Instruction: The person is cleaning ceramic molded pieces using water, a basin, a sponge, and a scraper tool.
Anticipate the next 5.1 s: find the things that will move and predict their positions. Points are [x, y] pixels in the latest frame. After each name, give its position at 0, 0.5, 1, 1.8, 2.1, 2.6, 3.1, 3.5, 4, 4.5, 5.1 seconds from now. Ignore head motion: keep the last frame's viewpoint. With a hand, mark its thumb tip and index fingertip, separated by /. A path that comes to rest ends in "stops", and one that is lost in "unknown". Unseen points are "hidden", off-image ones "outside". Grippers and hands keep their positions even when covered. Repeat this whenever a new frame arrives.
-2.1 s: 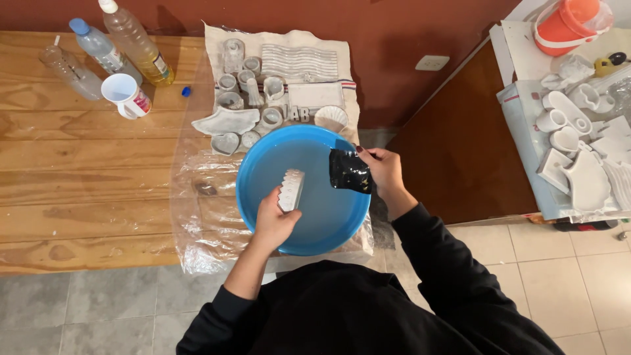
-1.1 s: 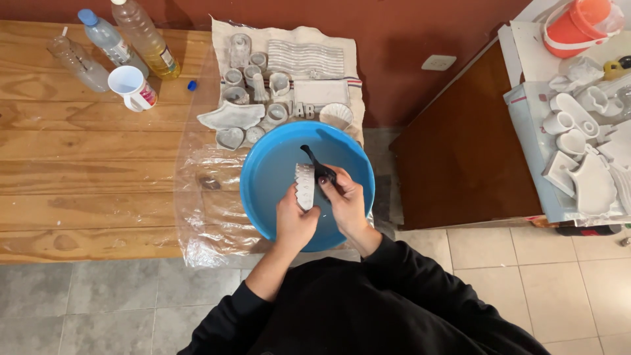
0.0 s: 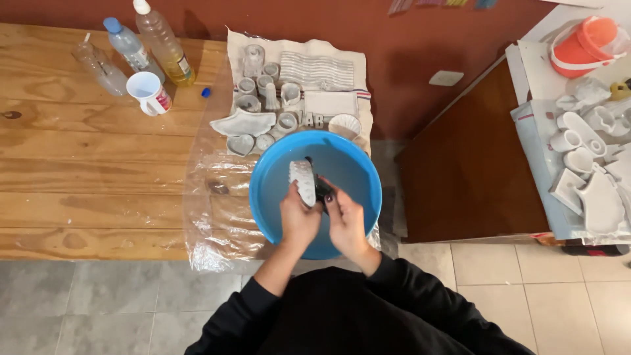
white scalloped ceramic dish: [303, 182] [297, 182] [299, 180] [301, 178] [299, 177] [308, 185] [313, 197] [312, 206] stops
black and yellow sanding sheet: [321, 185] [335, 158] [318, 163] [315, 164] [312, 164] [336, 156] [304, 164] [301, 165] [305, 165] [300, 169] [296, 170]
right hand: [331, 189]/[327, 171] [350, 162]/[342, 154] [321, 181]/[318, 173] [322, 190]/[319, 176] [321, 188]/[316, 173] [341, 179]/[337, 177] [327, 187]/[312, 170] [323, 189]/[306, 175] stops

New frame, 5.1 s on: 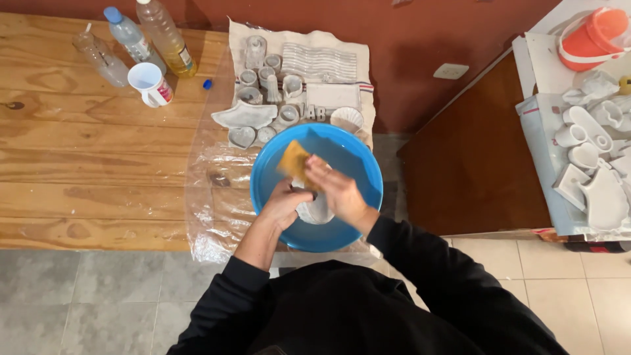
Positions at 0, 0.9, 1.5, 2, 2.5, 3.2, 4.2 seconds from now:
white scalloped ceramic dish: [314, 202] [313, 201] [303, 174] [301, 173] [299, 174] [307, 174] [302, 169]
black and yellow sanding sheet: [297, 164] [300, 160] [316, 167] [311, 165] [328, 168] [323, 163] [315, 165]
left hand: [312, 196]/[310, 174] [311, 196]/[311, 176] [318, 193]/[308, 171] [321, 192]/[311, 172] [317, 193]/[302, 166] [328, 188]/[313, 174] [326, 179]/[306, 164]
right hand: [328, 184]/[309, 170] [329, 180]/[311, 165] [326, 177]/[325, 167] [328, 189]/[316, 171] [342, 167]/[336, 157] [327, 177]/[323, 170] [322, 179]/[315, 164]

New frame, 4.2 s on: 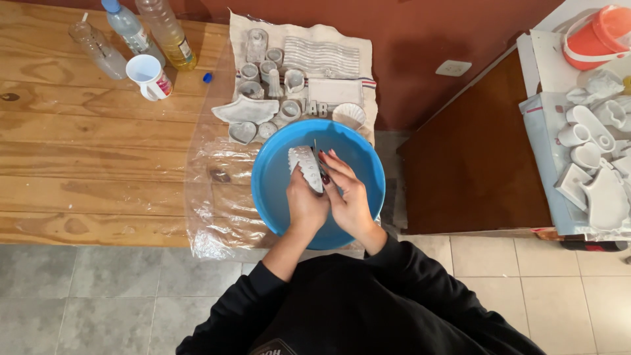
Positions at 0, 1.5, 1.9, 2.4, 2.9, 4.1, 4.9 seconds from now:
white scalloped ceramic dish: [307, 168] [315, 170] [312, 167] [313, 170] [311, 173] [334, 179] [333, 184]
black and yellow sanding sheet: [320, 164] [326, 153] [326, 160] [323, 156] [319, 159] [307, 159] [312, 150]
left hand: [331, 178]/[311, 163] [338, 181]/[322, 164] [336, 178]/[319, 163] [334, 181]/[319, 167] [331, 182]/[318, 170] [350, 206]/[332, 170] [350, 211]/[337, 178]
right hand: [326, 178]/[320, 163] [331, 173]/[325, 157] [333, 176]/[325, 158] [331, 182]/[323, 164] [329, 181]/[320, 163] [335, 177]/[327, 162] [338, 172]/[331, 152]

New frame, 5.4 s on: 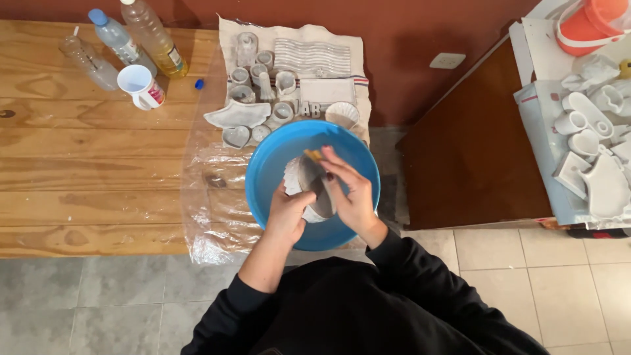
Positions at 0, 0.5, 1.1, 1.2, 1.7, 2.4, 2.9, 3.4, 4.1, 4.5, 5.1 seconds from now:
white scalloped ceramic dish: [309, 189] [303, 191] [299, 197] [299, 199] [298, 196] [297, 173] [301, 175] [298, 185] [302, 180] [306, 190] [307, 193]
black and yellow sanding sheet: [317, 164] [317, 163] [312, 169] [304, 168] [307, 161] [325, 158] [324, 155] [343, 142] [323, 180] [318, 186] [319, 180]
left hand: [314, 195]/[303, 171] [310, 197]/[306, 171] [301, 199]/[302, 176] [299, 197]/[297, 175] [296, 198]/[298, 177] [314, 197]/[309, 177] [317, 191]/[310, 171] [310, 196]/[303, 175] [321, 199]/[309, 172] [315, 201]/[309, 176] [311, 202]/[310, 177]
right hand: [331, 175]/[323, 160] [318, 185]/[299, 166] [311, 183]/[290, 167] [314, 183]/[288, 168] [315, 185]/[289, 166] [331, 152]/[326, 142] [349, 150]/[344, 156] [377, 142]/[357, 153] [319, 168]/[317, 151] [325, 180]/[312, 163] [329, 185]/[314, 167]

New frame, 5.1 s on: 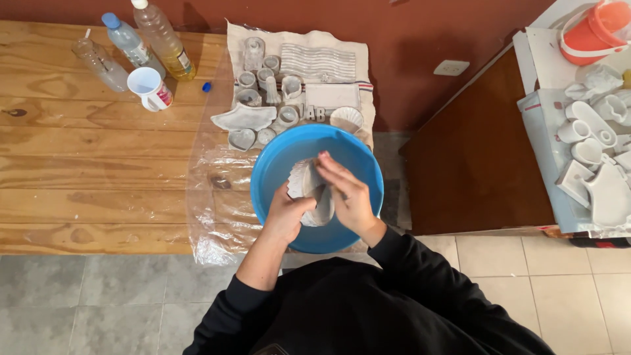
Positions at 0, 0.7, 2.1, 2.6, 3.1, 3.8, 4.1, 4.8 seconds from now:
white scalloped ceramic dish: [311, 192] [314, 198] [312, 205] [313, 202] [312, 200] [308, 180] [305, 177] [306, 174]
black and yellow sanding sheet: [322, 179] [331, 165] [322, 177] [327, 166] [326, 170] [330, 198] [330, 199] [332, 204]
left hand: [314, 201]/[313, 177] [315, 205]/[314, 180] [308, 205]/[310, 181] [310, 204]/[313, 185] [312, 203]/[313, 182] [322, 200]/[317, 181] [323, 197]/[317, 176] [329, 190]/[316, 173]
right hand: [333, 185]/[318, 167] [336, 190]/[317, 170] [332, 193]/[307, 181] [330, 192]/[308, 178] [326, 190]/[309, 174] [336, 198]/[325, 169] [340, 204]/[324, 170] [339, 208]/[327, 177]

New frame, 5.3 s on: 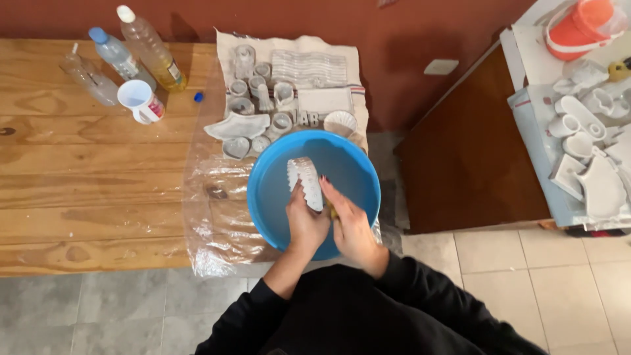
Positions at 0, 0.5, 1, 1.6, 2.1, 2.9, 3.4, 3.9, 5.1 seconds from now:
black and yellow sanding sheet: [331, 210] [330, 206] [328, 207] [330, 216] [329, 210] [345, 194] [333, 209] stops
right hand: [342, 216]/[325, 184] [340, 214]/[324, 182] [341, 217]/[321, 186] [341, 214]/[322, 186] [340, 215]/[324, 186] [353, 202]/[340, 174] [340, 216]/[329, 184] stops

